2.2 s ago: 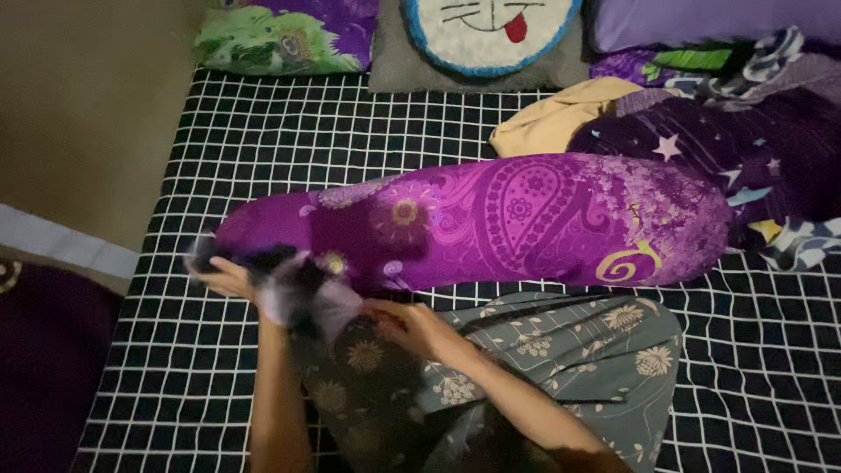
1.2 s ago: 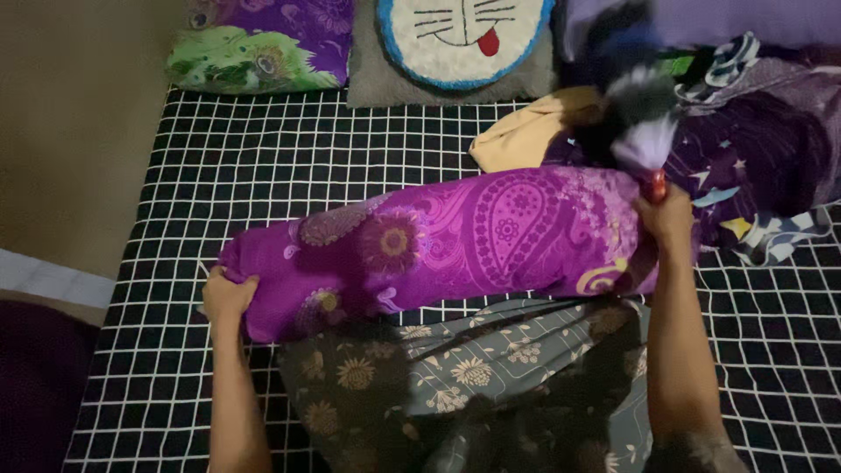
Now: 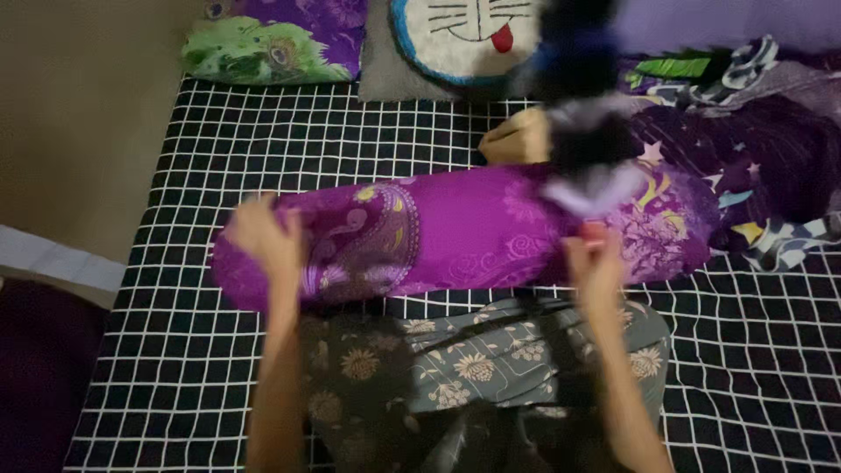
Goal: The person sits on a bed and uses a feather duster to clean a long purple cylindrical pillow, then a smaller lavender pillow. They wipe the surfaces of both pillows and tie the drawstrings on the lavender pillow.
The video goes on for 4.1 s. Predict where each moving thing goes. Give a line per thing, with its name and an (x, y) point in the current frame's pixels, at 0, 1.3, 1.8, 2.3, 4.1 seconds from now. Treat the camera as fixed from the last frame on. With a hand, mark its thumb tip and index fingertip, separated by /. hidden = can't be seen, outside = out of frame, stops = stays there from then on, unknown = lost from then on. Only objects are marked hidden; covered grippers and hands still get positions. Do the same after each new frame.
purple paisley bolster pillow: (467, 230) (460, 224) (464, 232) (473, 229) (146, 248)
feather duster with red handle: (585, 138) (787, 169) (773, 219) (539, 178) (539, 178)
left hand: (294, 215)/(270, 200) (344, 225)/(320, 203) (276, 227)/(233, 219) (257, 244)/(224, 265) (55, 316)/outside
right hand: (579, 248)/(585, 251) (648, 270)/(653, 263) (713, 293)/(719, 294) (652, 227)/(633, 226) (138, 140)/(135, 114)

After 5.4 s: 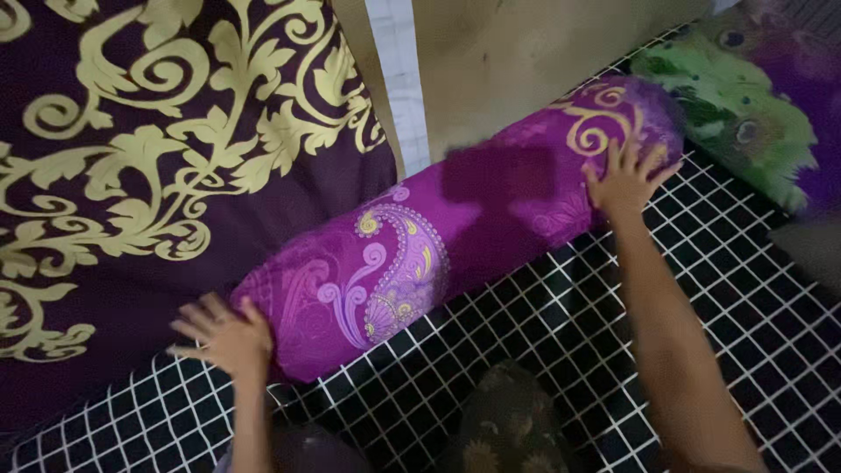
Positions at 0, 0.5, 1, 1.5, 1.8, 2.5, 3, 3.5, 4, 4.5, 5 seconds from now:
purple paisley bolster pillow: (463, 219) (471, 228) (530, 406) stops
lavender drawstring bolster pillow: (309, 451) (309, 451) (337, 456) outside outside outside outside outside outside outside outside
left hand: (244, 291)/(196, 287) (253, 289)/(210, 288) (325, 426)/(306, 418) outside/(363, 443) outside (525, 378)/(476, 322) (535, 360)/(494, 330) outside/(734, 450) outside outside outside
right hand: (575, 151)/(613, 118) (627, 168)/(672, 160) (607, 384)/(644, 361) outside/(506, 435) outside outside outside outside outside outside outside

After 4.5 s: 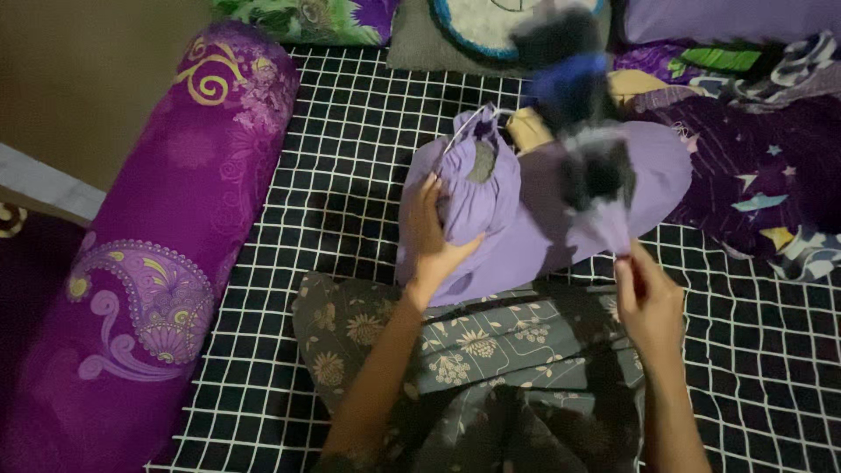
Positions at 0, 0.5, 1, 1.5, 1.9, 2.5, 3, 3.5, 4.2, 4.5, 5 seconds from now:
feather duster with red handle: (591, 164) (602, 209) (587, 237) stops
lavender drawstring bolster pillow: (526, 217) (530, 220) (525, 224) (523, 234) (524, 234) (523, 234) (524, 237) (524, 238) (522, 230) stops
left hand: (489, 232)/(439, 181) (494, 268)/(450, 216) (495, 287)/(456, 236) (486, 209)/(453, 164) (482, 164)/(485, 156) (507, 180)/(507, 170) (508, 180)/(503, 162) (509, 189)/(503, 181) (511, 142)/(508, 134) (524, 125)/(522, 116) (527, 133)/(525, 120)
right hand: (615, 267)/(618, 245) (600, 287)/(630, 259) (549, 155)/(545, 155) (559, 130)/(549, 137) (558, 133)/(550, 142) (559, 141)/(565, 133) (522, 173)/(521, 171) (522, 172)/(522, 175) (544, 132)/(551, 126) (539, 122)/(550, 119) (534, 129)/(549, 118)

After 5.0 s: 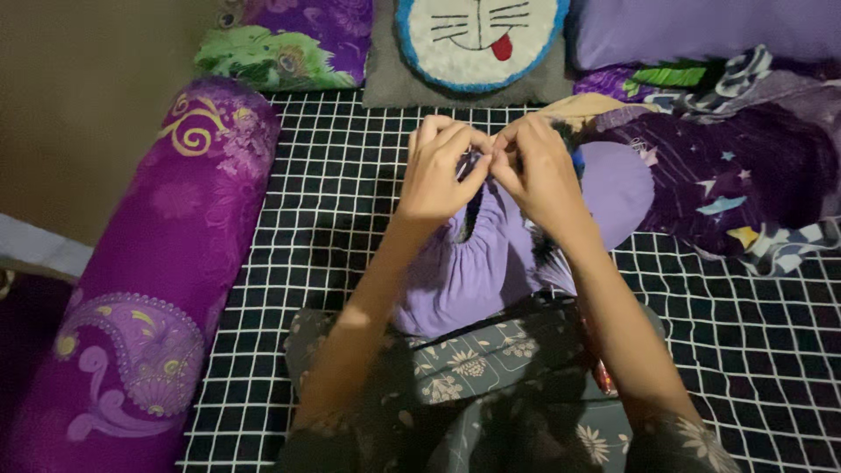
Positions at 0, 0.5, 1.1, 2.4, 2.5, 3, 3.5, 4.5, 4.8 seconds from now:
left hand: (487, 161)/(483, 149) (490, 159)/(480, 149) (489, 165)/(483, 156) (476, 175)/(469, 164) (475, 175)/(467, 164) (466, 180)/(460, 172) (463, 179)/(456, 170) (462, 179)/(454, 171) (463, 173)/(455, 157)
right hand: (493, 157)/(504, 146) (495, 156)/(504, 147) (494, 166)/(506, 155) (477, 178)/(487, 165) (474, 178)/(485, 164) (478, 176)/(478, 178) (471, 174)/(472, 175) (476, 175)/(480, 176) (477, 175)/(479, 175)

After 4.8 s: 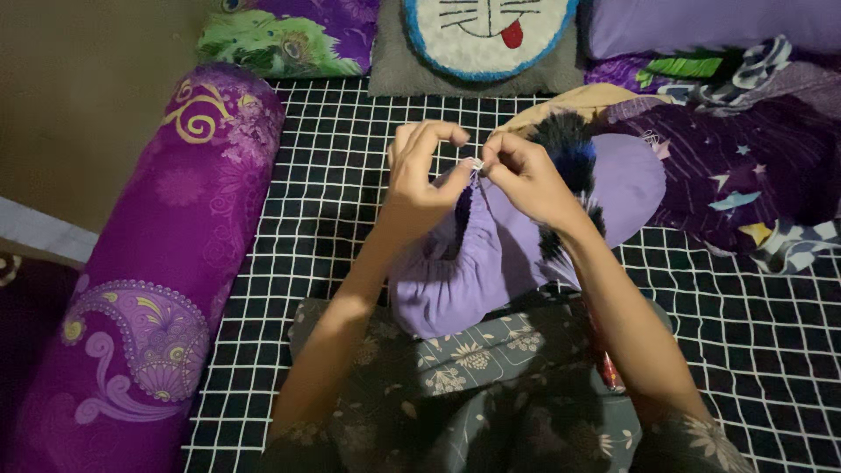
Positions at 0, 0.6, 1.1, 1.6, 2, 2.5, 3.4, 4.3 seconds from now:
left hand: (472, 164)/(464, 148) (470, 153)/(471, 138) (462, 189)/(455, 155) (432, 116)/(439, 119) (381, 82)/(366, 63) (486, 177)/(481, 162) (479, 182)/(480, 165) (455, 168)/(455, 162)
right hand: (485, 167)/(488, 166) (487, 167)/(488, 166) (494, 164)/(495, 165) (493, 164)/(495, 166) (502, 166)/(501, 168) (492, 162)/(488, 156) (530, 126)/(529, 104) (503, 166)/(504, 169)

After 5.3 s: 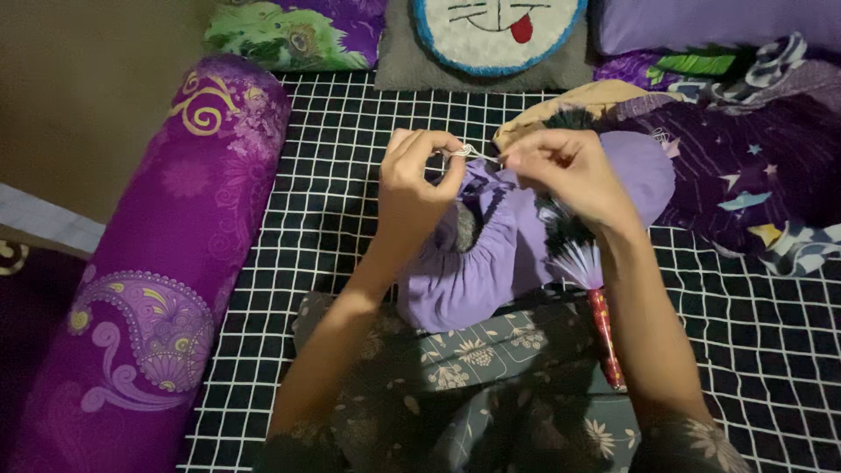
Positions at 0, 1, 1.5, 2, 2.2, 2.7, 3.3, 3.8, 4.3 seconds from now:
lavender drawstring bolster pillow: (506, 243) (499, 232) (477, 242) (498, 234) (508, 229) (515, 239) (510, 241) stops
left hand: (457, 154)/(454, 149) (248, 65)/(251, 68) outside/(403, 1) outside/(390, 1) (369, 23)/(354, 30) (539, 204)/(503, 155) (508, 155)/(514, 141) (509, 157)/(520, 151) (499, 156)/(490, 166)
right hand: (520, 155)/(514, 158) (744, 86)/(765, 67) (491, 170)/(491, 164) (433, 173)/(433, 174) (494, 161)/(491, 151) (514, 119)/(500, 133) (523, 117)/(532, 134) (541, 70)/(532, 88) (488, 129)/(491, 130)

